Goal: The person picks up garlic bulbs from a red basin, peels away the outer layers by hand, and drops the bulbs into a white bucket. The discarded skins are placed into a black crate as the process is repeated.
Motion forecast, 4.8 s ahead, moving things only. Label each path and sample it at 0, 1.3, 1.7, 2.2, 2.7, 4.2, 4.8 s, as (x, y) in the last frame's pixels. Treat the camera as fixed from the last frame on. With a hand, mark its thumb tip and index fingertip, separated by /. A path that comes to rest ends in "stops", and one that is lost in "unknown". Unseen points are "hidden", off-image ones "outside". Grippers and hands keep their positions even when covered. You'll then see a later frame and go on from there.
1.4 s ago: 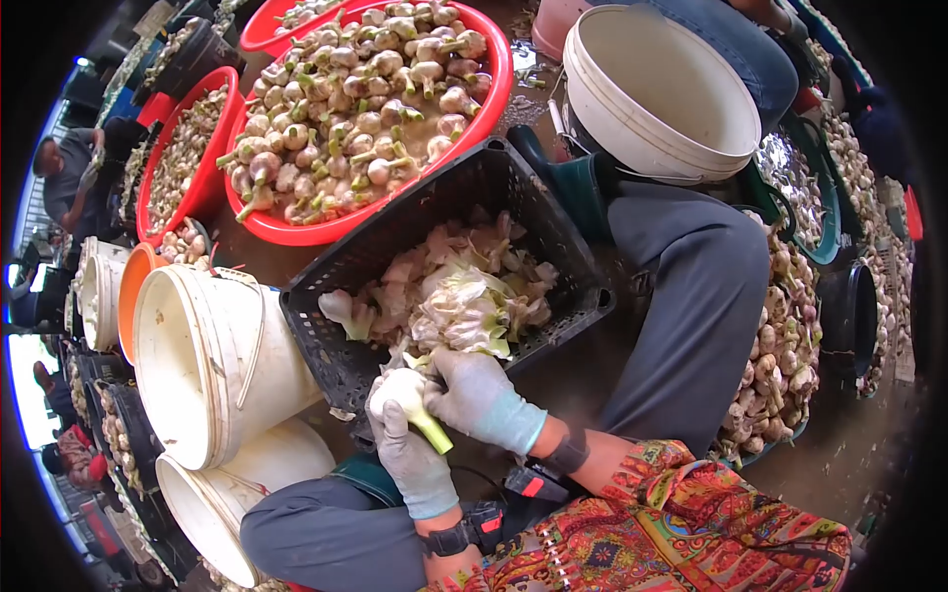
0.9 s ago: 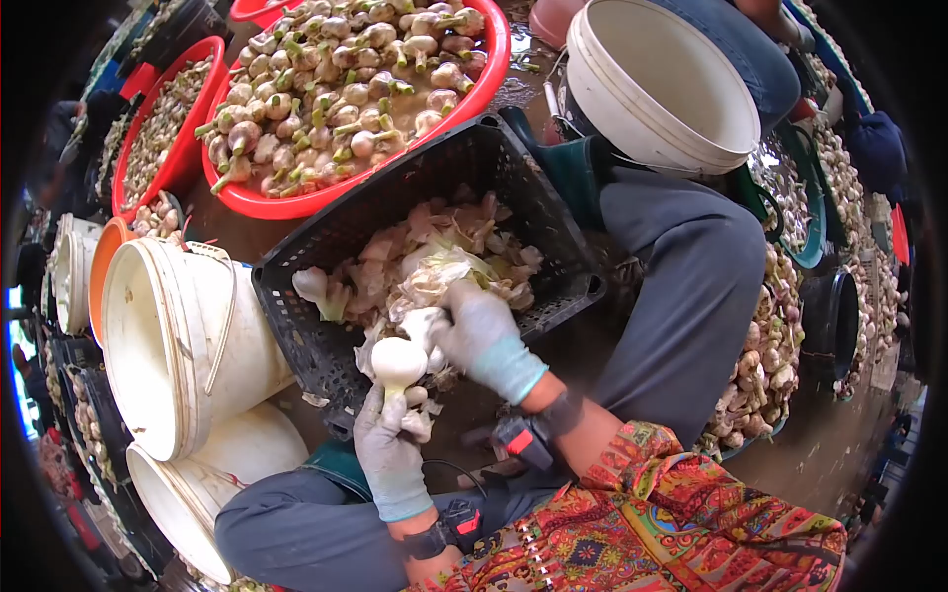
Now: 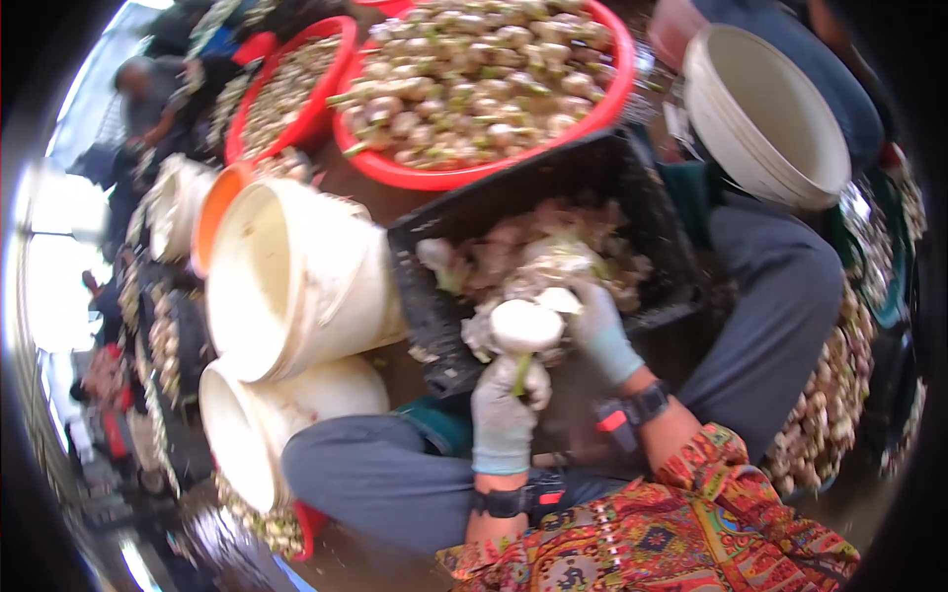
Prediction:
garlic bulb: hidden hidden (473, 186) (490, 349) (497, 351) (518, 323) (510, 324)
left hand: (502, 356)/(532, 354) (511, 138)/(500, 120) (438, 171)/(465, 170) (475, 331)/(494, 332) (480, 338)/(495, 338) (498, 336)/(500, 311) (500, 337)/(498, 314)
right hand: (558, 301)/(554, 286) (569, 285)/(559, 270) (565, 279)/(568, 242) (518, 362)/(505, 327) (519, 359)/(525, 338) (539, 323)/(541, 313) (534, 328)/(534, 312)

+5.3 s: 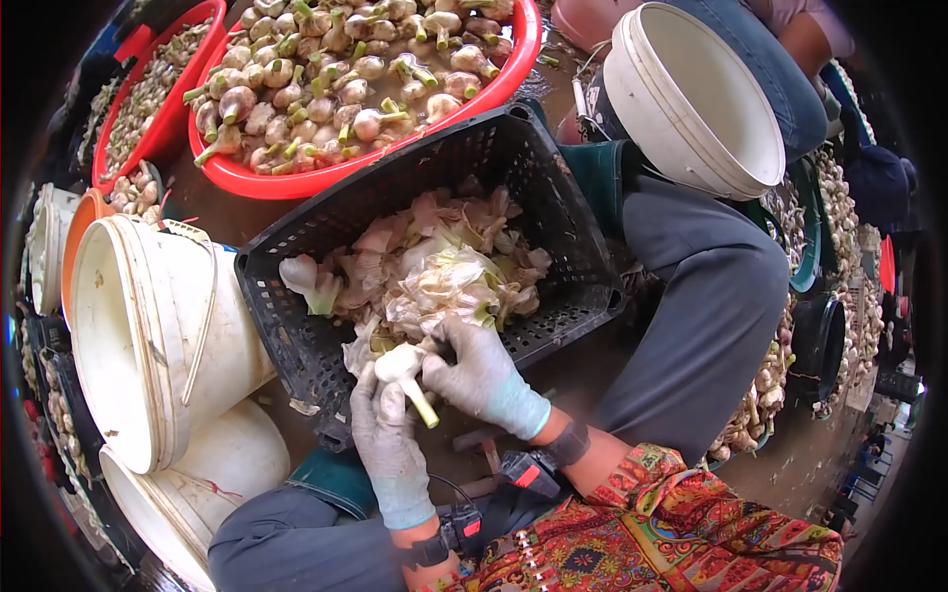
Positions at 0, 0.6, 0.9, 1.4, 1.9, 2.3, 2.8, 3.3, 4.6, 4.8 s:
garlic bulb: (400, 367) (396, 397) (301, 403) hidden hidden hidden hidden hidden hidden hidden
garlic bulb: hidden hidden hidden (382, 109) (376, 104) (399, 392) (395, 416) (393, 418) (400, 405) (385, 400)
left hand: (398, 390)/(381, 363) (404, 419)/(392, 384) (316, 432)/(305, 390) (381, 115)/(380, 93) (382, 90)/(376, 93) (343, 371)/(396, 374) (348, 391)/(400, 406) (345, 393)/(391, 404) (375, 409)/(388, 369) (360, 411)/(366, 371)
right hand: (423, 366)/(428, 351) (428, 371)/(419, 355) (450, 333)/(446, 316) (461, 317)/(456, 317) (484, 296)/(468, 289) (453, 412)/(426, 360) (442, 422)/(426, 393) (442, 416)/(429, 422) (458, 304)/(446, 302) (443, 352)/(448, 307)

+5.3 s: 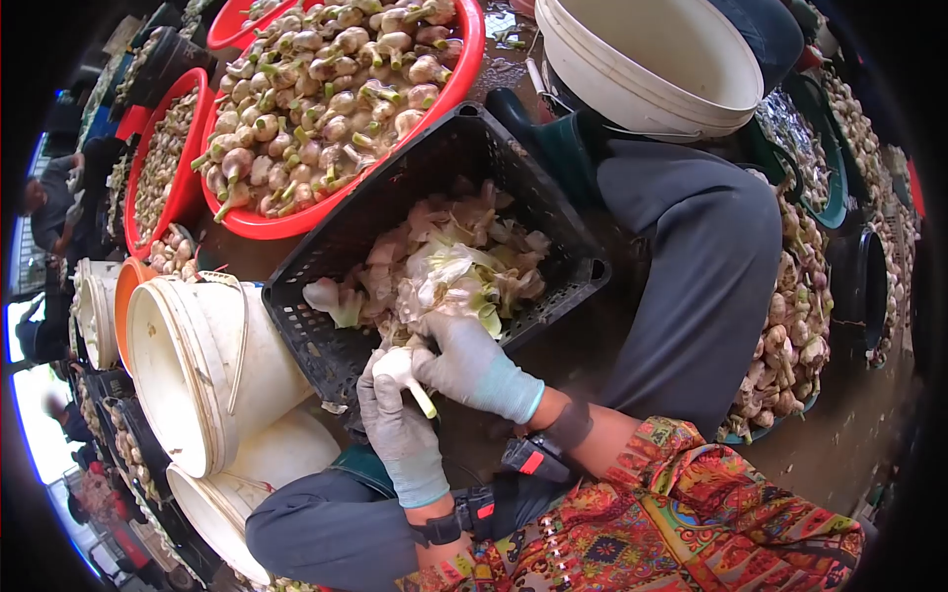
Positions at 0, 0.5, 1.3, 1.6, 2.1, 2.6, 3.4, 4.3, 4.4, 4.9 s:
garlic bulb: (396, 369) (383, 368) (173, 399) hidden hidden hidden hidden hidden hidden hidden
garlic bulb: hidden hidden hidden hidden (395, 102) (376, 368) (387, 395) (406, 379) (406, 381) (381, 410)
left hand: (382, 379)/(381, 352) (385, 391)/(388, 369) (184, 445)/(186, 408) (332, 110)/(339, 104) (401, 92)/(395, 93) (364, 368)/(372, 349) (366, 386)/(385, 381) (382, 395)/(382, 361) (396, 390)/(391, 363) (355, 414)/(367, 379)
right hand: (415, 354)/(425, 342) (424, 314)/(409, 319) (434, 334)/(435, 310) (443, 310)/(443, 311) (441, 288)/(441, 289) (420, 382)/(398, 333) (418, 378)/(413, 393) (413, 352)/(413, 357) (408, 356)/(409, 349) (445, 286)/(450, 269)

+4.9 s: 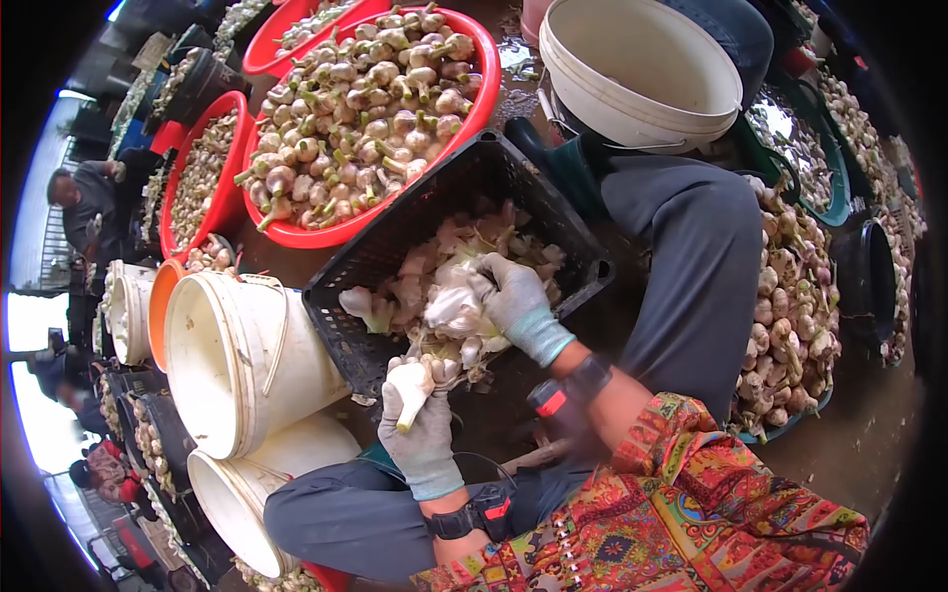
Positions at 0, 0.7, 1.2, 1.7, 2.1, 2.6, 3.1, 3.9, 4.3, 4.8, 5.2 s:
garlic bulb: (409, 386) (433, 337) (412, 353) (414, 345) (423, 344) (206, 399) hidden hidden hidden hidden hidden
garlic bulb: hidden hidden hidden hidden hidden hidden hidden (401, 373) (404, 392) (430, 387) (424, 370)
left hand: (385, 388)/(398, 359) (427, 356)/(420, 336) (408, 376)/(411, 352) (399, 380)/(423, 363) (420, 371)/(409, 343) (189, 397)/(192, 358) (421, 174)/(409, 165) (378, 384)/(392, 363) (391, 395)/(402, 370) (429, 391)/(419, 361) (420, 375)/(416, 353)
right hand: (469, 282)/(473, 269) (453, 331)/(454, 310) (462, 287)/(459, 292) (457, 307)/(457, 297) (448, 323)/(446, 318) (458, 316)/(461, 310) (458, 296)/(462, 297) (435, 381)/(416, 349) (442, 383)/(446, 391) (442, 374)/(424, 355) (439, 351)/(428, 337)

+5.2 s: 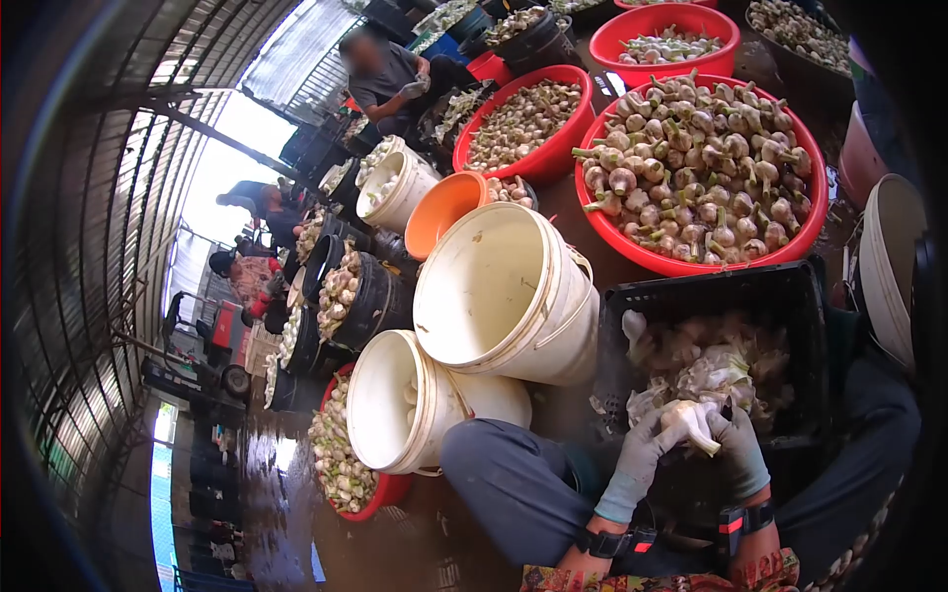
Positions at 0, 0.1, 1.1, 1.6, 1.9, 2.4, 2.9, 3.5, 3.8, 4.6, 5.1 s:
garlic bulb: (684, 422) (677, 422) (687, 414) (687, 414) (687, 415) (679, 413) (593, 402) hidden hidden hidden hidden
left hand: (684, 424)/(683, 404) (681, 414)/(676, 401) (679, 415)/(685, 400) (685, 431)/(685, 413) (677, 432)/(691, 422) (661, 426)/(679, 433) (580, 422)/(613, 400) (704, 227)/(696, 217) (707, 249)/(703, 236) (665, 415)/(658, 406) (679, 427)/(679, 435)
right hand: (709, 416)/(702, 400) (701, 418)/(704, 413) (702, 420)/(704, 416) (734, 390)/(743, 383) (740, 402)/(740, 387) (718, 401)/(713, 397) (722, 392)/(722, 385) (721, 392)/(717, 393) (719, 380)/(715, 379) (674, 441)/(675, 411) (682, 447)/(692, 431)

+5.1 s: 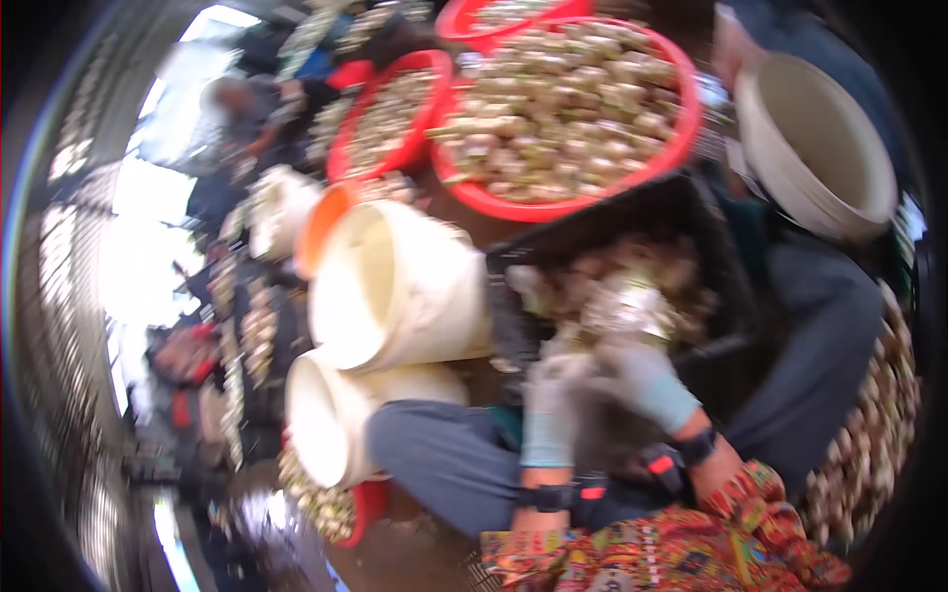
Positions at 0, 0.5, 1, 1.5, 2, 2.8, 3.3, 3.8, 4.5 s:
garlic bulb: (570, 360) (572, 376) (591, 357) (591, 314) (596, 317) (559, 345) (556, 357) (562, 364) (578, 357)
left hand: (580, 365)/(584, 372) (574, 372)/(572, 351) (547, 358)/(556, 348) (540, 330)/(568, 317) (581, 333)/(579, 314) (537, 347)/(563, 340) (539, 354)/(556, 354) (555, 353)/(565, 350) (556, 352)/(569, 349)
right hand: (591, 384)/(598, 365) (583, 373)/(583, 371) (599, 341)/(603, 331) (590, 349)/(597, 343) (622, 303)/(618, 302) (587, 367)/(583, 332) (584, 355)/(583, 352) (582, 373)/(591, 374) (601, 363)/(607, 361)

